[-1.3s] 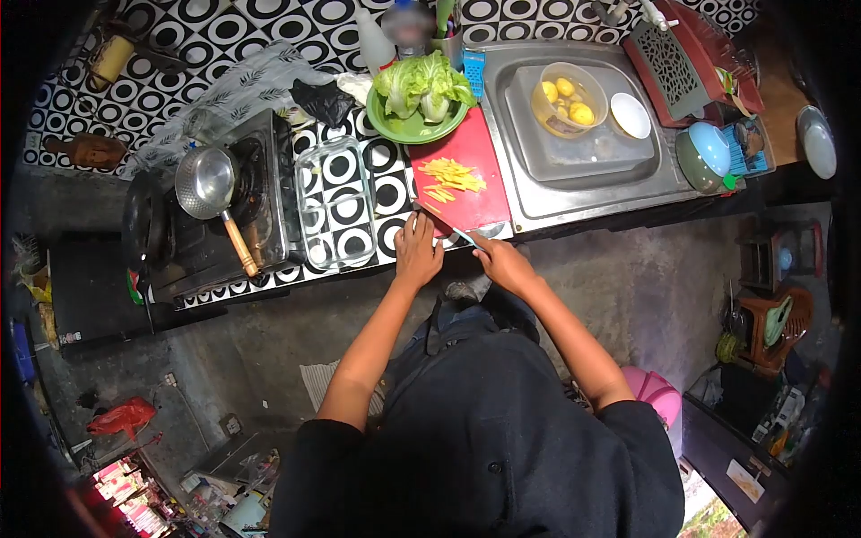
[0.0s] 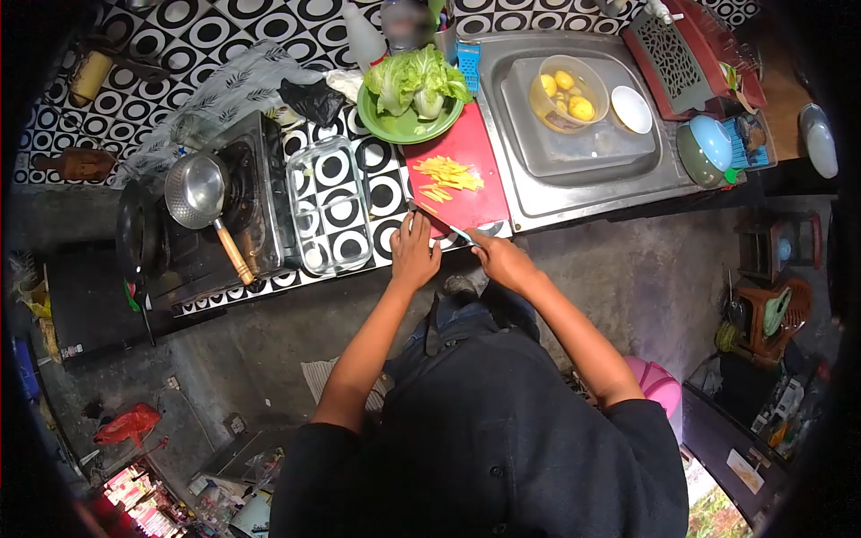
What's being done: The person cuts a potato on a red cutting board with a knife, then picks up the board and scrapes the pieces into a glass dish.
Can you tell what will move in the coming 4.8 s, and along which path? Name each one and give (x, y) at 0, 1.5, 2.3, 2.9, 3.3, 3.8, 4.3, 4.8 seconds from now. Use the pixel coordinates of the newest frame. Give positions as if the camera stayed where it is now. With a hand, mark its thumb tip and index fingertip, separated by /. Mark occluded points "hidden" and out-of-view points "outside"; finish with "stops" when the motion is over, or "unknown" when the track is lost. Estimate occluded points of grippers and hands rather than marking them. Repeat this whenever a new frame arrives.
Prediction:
knife with light blue handle: (445, 225) (432, 214) stops
right hand: (475, 250)/(468, 230) (462, 237)/(452, 217) (455, 233)/(447, 212) stops

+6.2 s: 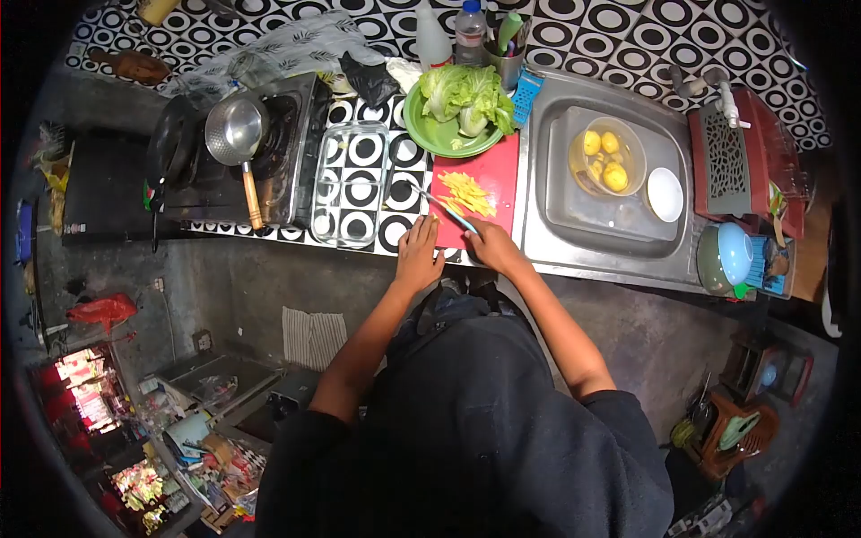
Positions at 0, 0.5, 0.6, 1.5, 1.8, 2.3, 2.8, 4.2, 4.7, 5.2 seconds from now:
knife with light blue handle: (445, 207) (457, 225) (457, 227) (439, 226) (431, 222) (432, 221) (433, 219) (436, 225) stops
right hand: (467, 233)/(463, 218) (477, 243)/(468, 223) (477, 246)/(468, 224) (455, 251)/(451, 228) (452, 254)/(449, 230) (454, 253)/(450, 230) (455, 249)/(453, 229) (453, 253)/(449, 230) (459, 246)/(454, 227) (459, 248)/(452, 228)

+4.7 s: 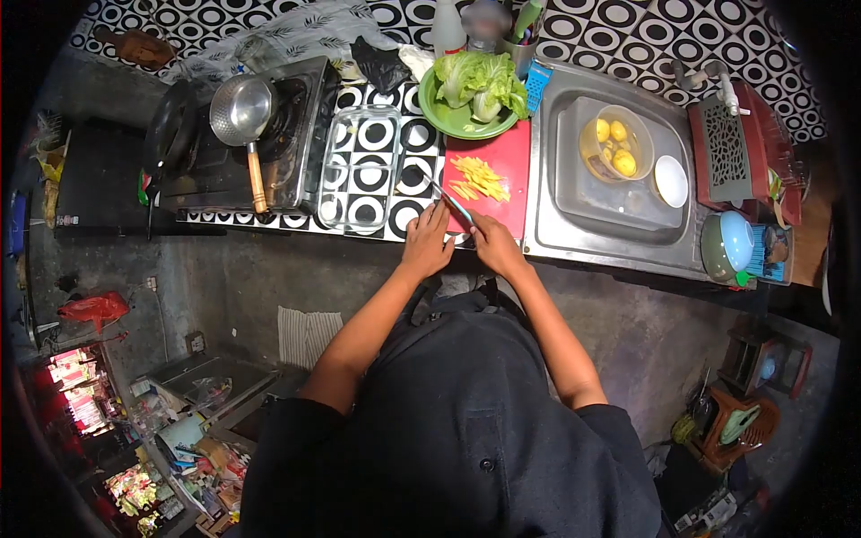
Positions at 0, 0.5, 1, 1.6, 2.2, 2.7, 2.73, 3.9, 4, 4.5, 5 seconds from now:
right hand: (475, 229)/(469, 210) (475, 231)/(468, 211) (475, 231)/(469, 211) (475, 236)/(470, 213) (475, 234)/(473, 213) (475, 235)/(472, 212) (475, 235)/(472, 212) (472, 231)/(479, 231) stops

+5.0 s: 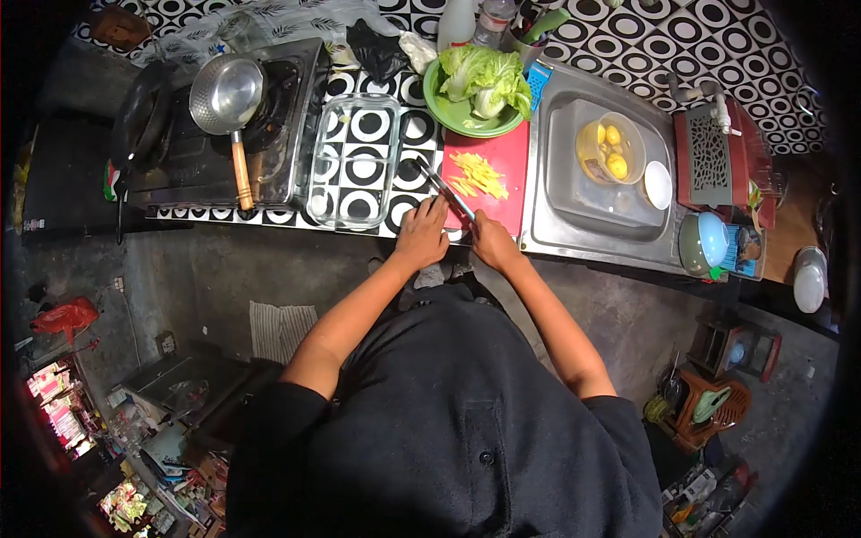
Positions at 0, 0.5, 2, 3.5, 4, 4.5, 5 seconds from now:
knife with light blue handle: (448, 191) (449, 191) (432, 191) (478, 204) (474, 211) stops
right hand: (472, 228)/(478, 223) (472, 228)/(478, 223) (462, 236)/(464, 215) (506, 234)/(500, 219) (501, 237)/(495, 219) (499, 240)/(494, 221) (499, 250)/(492, 224)

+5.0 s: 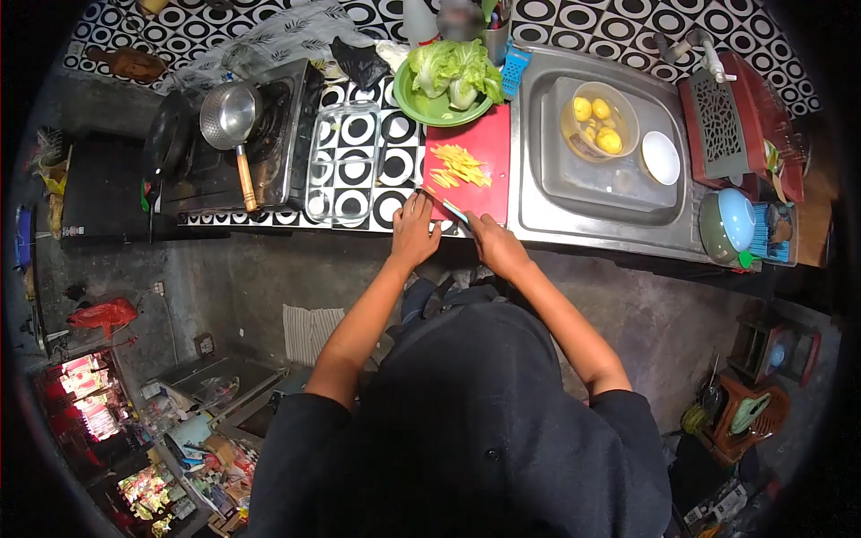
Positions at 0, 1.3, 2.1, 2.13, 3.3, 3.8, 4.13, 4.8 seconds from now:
left hand: (438, 225)/(429, 197) (427, 192)/(422, 189) (428, 218)/(421, 194) (430, 218)/(421, 193) (433, 213)/(427, 195) stops
right hand: (480, 237)/(470, 211) (486, 228)/(482, 207) (465, 233)/(463, 212) (465, 233)/(462, 212) (456, 243)/(454, 218) (455, 245)/(454, 217) (461, 240)/(459, 216) (462, 240)/(459, 217)

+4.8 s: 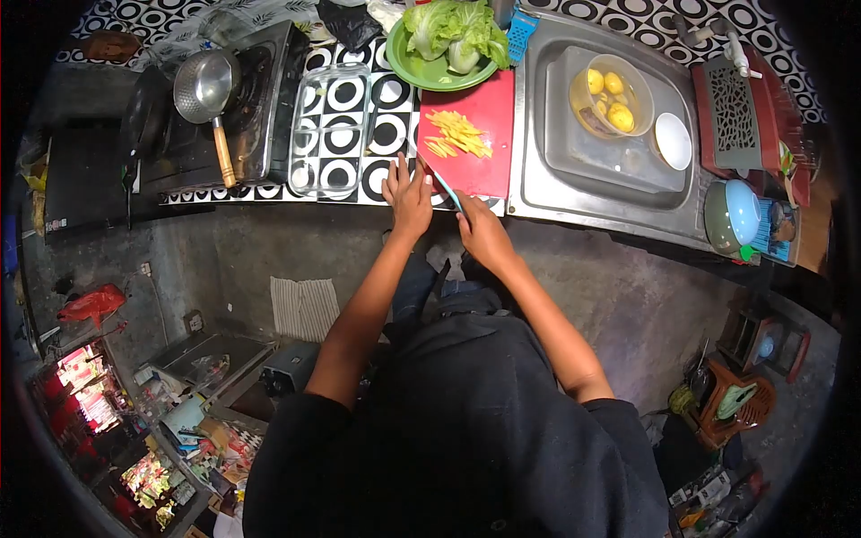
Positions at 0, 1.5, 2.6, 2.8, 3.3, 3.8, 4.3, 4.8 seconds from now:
knife with light blue handle: (437, 178) (435, 182) (436, 185) (435, 182) (429, 174) (430, 174) (427, 172) (421, 160)
right hand: (460, 216)/(457, 191) (453, 222)/(451, 190) (450, 218)/(456, 208) (450, 216)/(459, 215) (446, 213)/(458, 215) (447, 215)/(457, 216) (442, 212)/(453, 210) (439, 198)/(447, 194)

